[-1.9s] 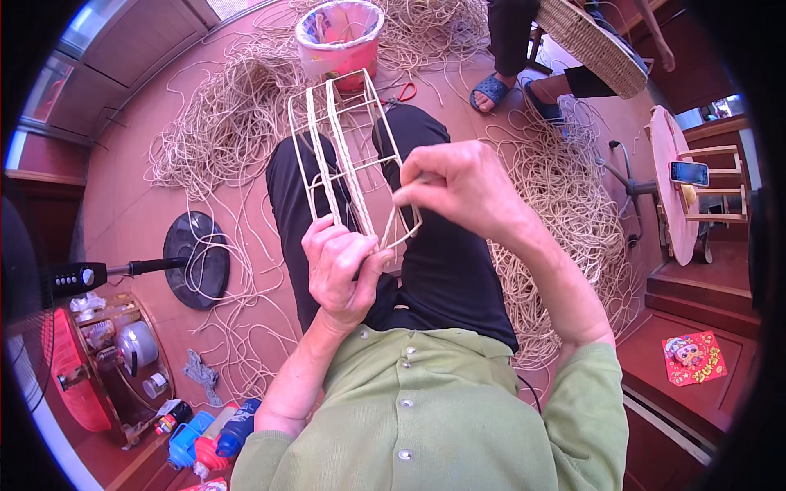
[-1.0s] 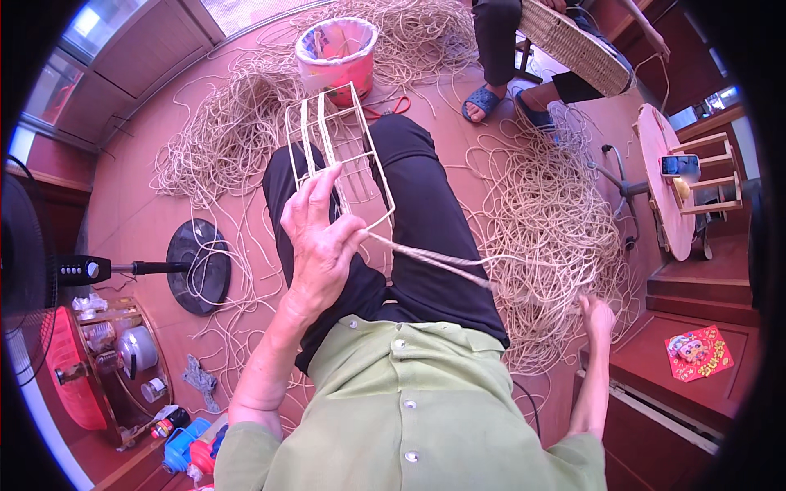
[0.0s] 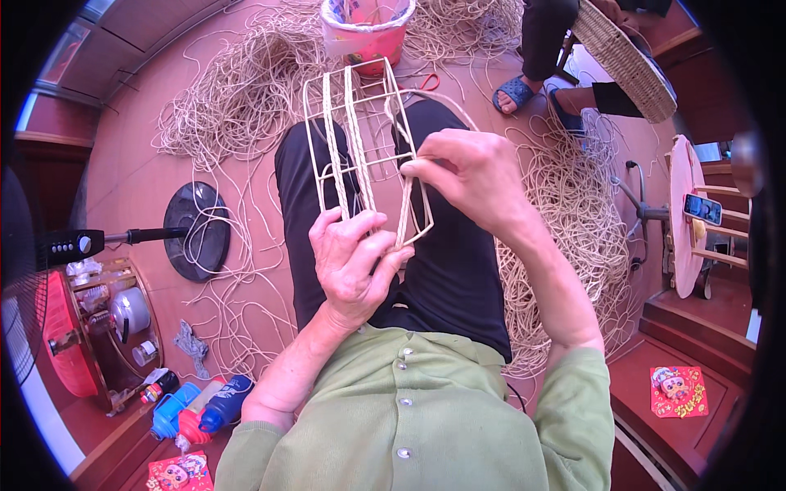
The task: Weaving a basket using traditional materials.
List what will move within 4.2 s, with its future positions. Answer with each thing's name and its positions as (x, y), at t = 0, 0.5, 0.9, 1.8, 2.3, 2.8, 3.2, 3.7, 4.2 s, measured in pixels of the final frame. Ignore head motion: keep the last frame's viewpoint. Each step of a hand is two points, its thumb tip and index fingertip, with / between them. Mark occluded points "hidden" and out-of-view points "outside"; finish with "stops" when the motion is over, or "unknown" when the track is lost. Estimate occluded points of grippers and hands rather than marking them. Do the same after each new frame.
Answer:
wire basket frame: (366, 153) (365, 153) (378, 139) (362, 144) (350, 164) (342, 159) (331, 162) (370, 140) (354, 142)
doubled twisted straw cord: (407, 203) (425, 157) (437, 173) (514, 253) (433, 264) (426, 252) (415, 253) (447, 245) hidden
single twisted straw cord: hidden hidden hidden hidden hidden hidden hidden (728, 216) (511, 205)
left hand: (405, 251)/(391, 239) (413, 247)/(405, 224) (428, 234)/(411, 215) (376, 239)/(376, 231) (325, 239)/(333, 227) (316, 247)/(329, 234) (322, 249)/(326, 237) (361, 236)/(368, 225) (375, 232)/(381, 222)
right hand: (409, 171)/(432, 167) (444, 240)/(436, 234) (443, 202)/(431, 175) (647, 269)/(645, 290) (523, 315)/(520, 318) (565, 254)/(560, 264) (527, 208)/(530, 208) unknown

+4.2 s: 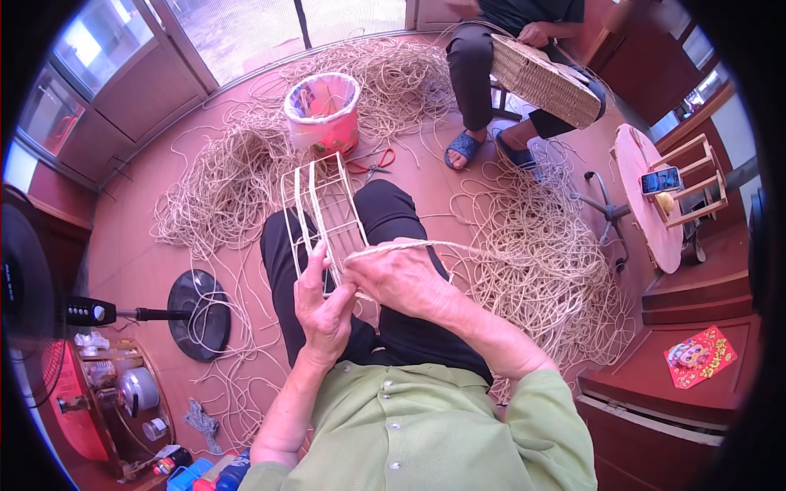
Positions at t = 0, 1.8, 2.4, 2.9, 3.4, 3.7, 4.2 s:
wire basket frame: (323, 221) (326, 207) (330, 214) (325, 227) (333, 222) (333, 202) (330, 230)
doubled twisted straw cord: hidden (409, 352) (420, 336) (408, 298) (416, 301) (415, 304) (402, 331)
single twisted straw cord: (454, 247) (420, 252) (404, 231) (450, 245) (455, 315) (298, 232) (369, 288)
left hand: (350, 292)/(353, 282) (323, 283)/(322, 265) (352, 288)/(352, 280) (350, 294)/(351, 284) (357, 291)/(356, 286) (362, 301)/(368, 288) (363, 319)/(364, 308)
right hand: (355, 268)/(353, 263) (335, 323)/(304, 316) (365, 288)/(357, 274) (591, 223)/(579, 200) (643, 299)/(644, 284) (334, 253)/(323, 232) (400, 280)/(390, 262)

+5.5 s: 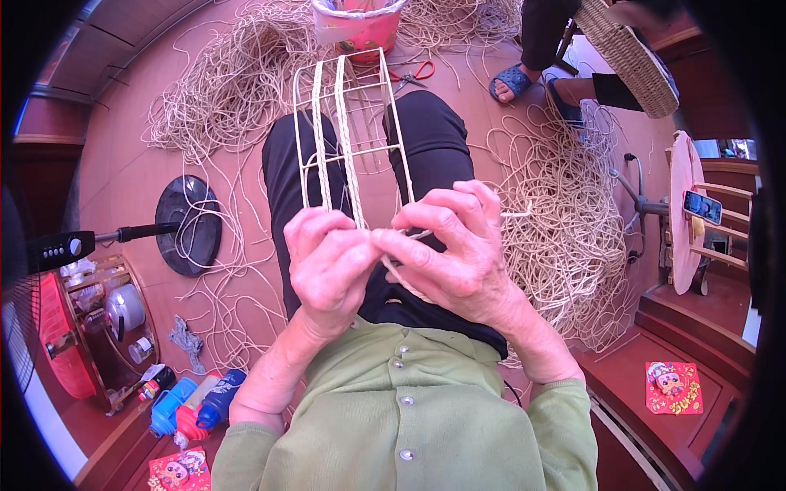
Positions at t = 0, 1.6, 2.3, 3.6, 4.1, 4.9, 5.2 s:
doubled twisted straw cord: (408, 282) (440, 272) (404, 269) (422, 294) (424, 292) (452, 301) (421, 194)
single twisted straw cord: (510, 215) (450, 224) (437, 227) (447, 232) (446, 235) (450, 249) (452, 254)
left hand: (383, 252)/(378, 242) (354, 260)/(375, 241) (366, 262)/(370, 240) (360, 258)/(368, 245) (364, 262)/(366, 246) (377, 261)/(375, 246) (373, 237)/(367, 224)
right hand: (400, 258)/(392, 244) (519, 286)/(533, 271) (413, 301)/(420, 282) (526, 285)/(477, 316) (463, 307)/(463, 293) (392, 255)/(384, 238) (370, 163)/(375, 157)

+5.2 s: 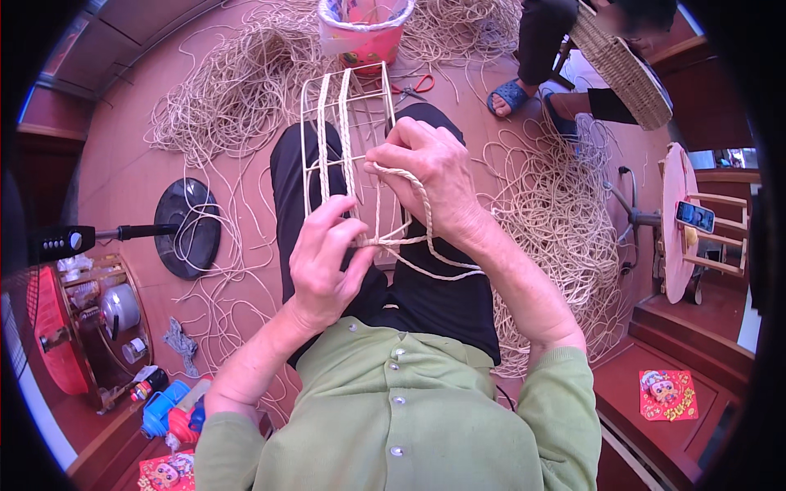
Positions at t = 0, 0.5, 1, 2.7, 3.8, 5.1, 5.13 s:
wire basket frame: (350, 153) (350, 161) (352, 158) (344, 147) (326, 123) (322, 115) (323, 115)
doubled twisted straw cord: (420, 203) (413, 80) (410, 133) (526, 164) (468, 185) (411, 86) (415, 87)
single twisted straw cord: (448, 260) (444, 230) (448, 229) (433, 188) hidden hidden hidden
left hand: (373, 242)/(368, 229) (367, 245)/(373, 230) (371, 250)/(370, 239) (381, 213)/(374, 212) (326, 146)/(321, 167) (325, 149)/(329, 161) (325, 147)/(329, 160)
right hand: (372, 172)/(377, 166) (515, 83)/(534, 90) (439, 251)/(414, 252) (627, 211)/(636, 185) (487, 70)/(495, 70) (339, 167)/(338, 140) (339, 162)/(339, 140)

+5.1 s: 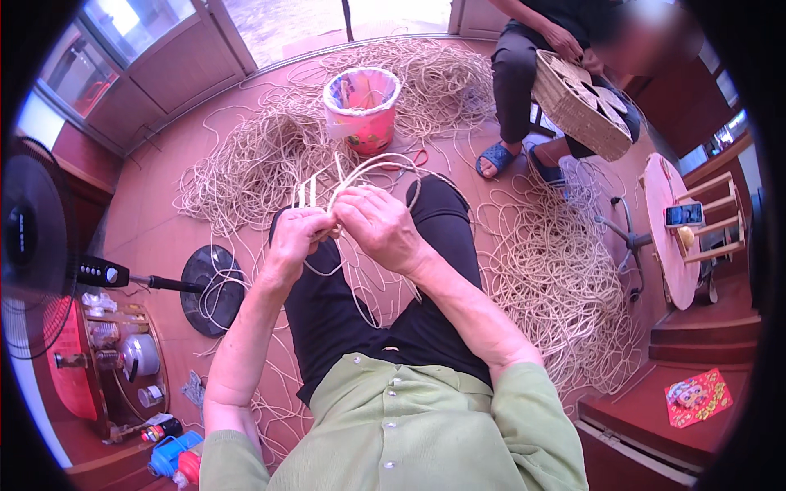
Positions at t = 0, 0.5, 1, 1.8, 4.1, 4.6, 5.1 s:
wire basket frame: (327, 190) (349, 217) (309, 231) (371, 177) (362, 218) (354, 235) (352, 230)
doubled twisted straw cord: (393, 162) (391, 195) (360, 205) (464, 199) (431, 183) (414, 209) (386, 225)
single twisted straw cord: hidden (370, 276) (391, 322) (432, 308) (426, 328) (438, 300) (445, 305)
left hand: (330, 215)/(333, 225) (328, 207)/(327, 223) (304, 221)/(305, 238) (409, 194)/(396, 196) (362, 229)/(360, 240) (365, 257)/(360, 264) (375, 267)/(368, 273)
right hand: (340, 226)/(338, 207) (392, 337)/(406, 315) (552, 366)/(558, 365) (613, 307)/(594, 344) (451, 285)/(460, 268) (661, 271)/(661, 257) (642, 333)/(650, 325)

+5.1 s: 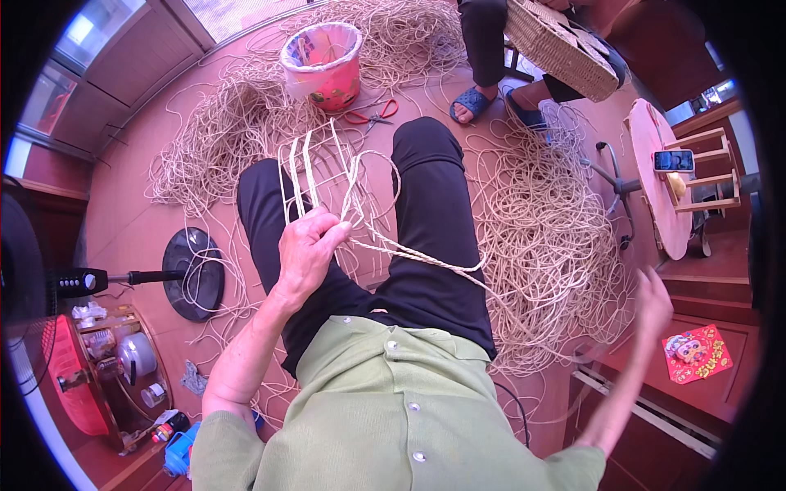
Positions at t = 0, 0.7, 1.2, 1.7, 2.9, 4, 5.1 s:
wire basket frame: (323, 187) (315, 194) (322, 193) (343, 196) (340, 200) (329, 195) (331, 194)
doubled twisted straw cord: (359, 178) (351, 199) (394, 142) (404, 199) (400, 198) (403, 169) (392, 171)
single twisted straw cord: (430, 260) (425, 266) (429, 269) (390, 272) (391, 275) (425, 253) (417, 281)
left hand: (350, 224)/(344, 232) (349, 243)/(344, 252) (359, 249)/(352, 255) (379, 265)/(371, 265) (373, 278)/(373, 259) (353, 264)/(351, 253) (356, 272)/(354, 249)
right hand: (643, 290)/(651, 282) (507, 232)/(516, 199) (444, 20)/(437, 16) (396, 285)/(406, 278) (401, 288)/(410, 280) (378, 317)/(375, 264) (410, 323)/(420, 319)

